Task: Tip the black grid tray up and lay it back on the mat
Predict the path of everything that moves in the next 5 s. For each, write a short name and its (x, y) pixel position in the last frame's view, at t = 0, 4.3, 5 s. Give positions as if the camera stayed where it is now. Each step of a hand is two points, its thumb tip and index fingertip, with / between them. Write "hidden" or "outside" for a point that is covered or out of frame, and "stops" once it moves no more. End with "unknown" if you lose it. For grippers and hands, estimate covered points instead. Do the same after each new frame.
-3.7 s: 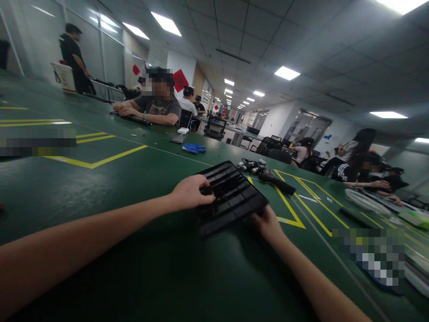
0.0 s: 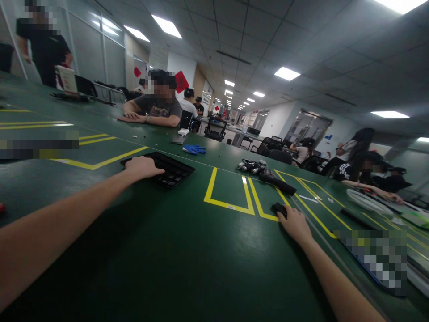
black grid tray: (160, 169) (223, 197) (152, 168)
left hand: (166, 170)/(152, 171) (208, 198)/(203, 190) (171, 164)/(174, 162)
right hand: (280, 212)/(283, 207) (254, 212)/(252, 200) (267, 206)/(272, 197)

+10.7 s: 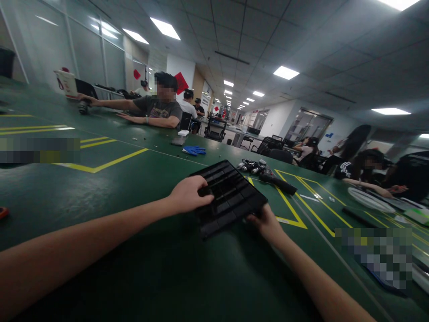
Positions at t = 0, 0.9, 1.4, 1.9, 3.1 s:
black grid tray: (227, 197) (183, 176) stops
left hand: (212, 197)/(206, 191) (210, 215)/(221, 211) outside unknown
right hand: (251, 210)/(254, 196) (260, 217)/(260, 207) (200, 316)/(191, 298) (229, 257)/(215, 267) (285, 213)/(292, 204)

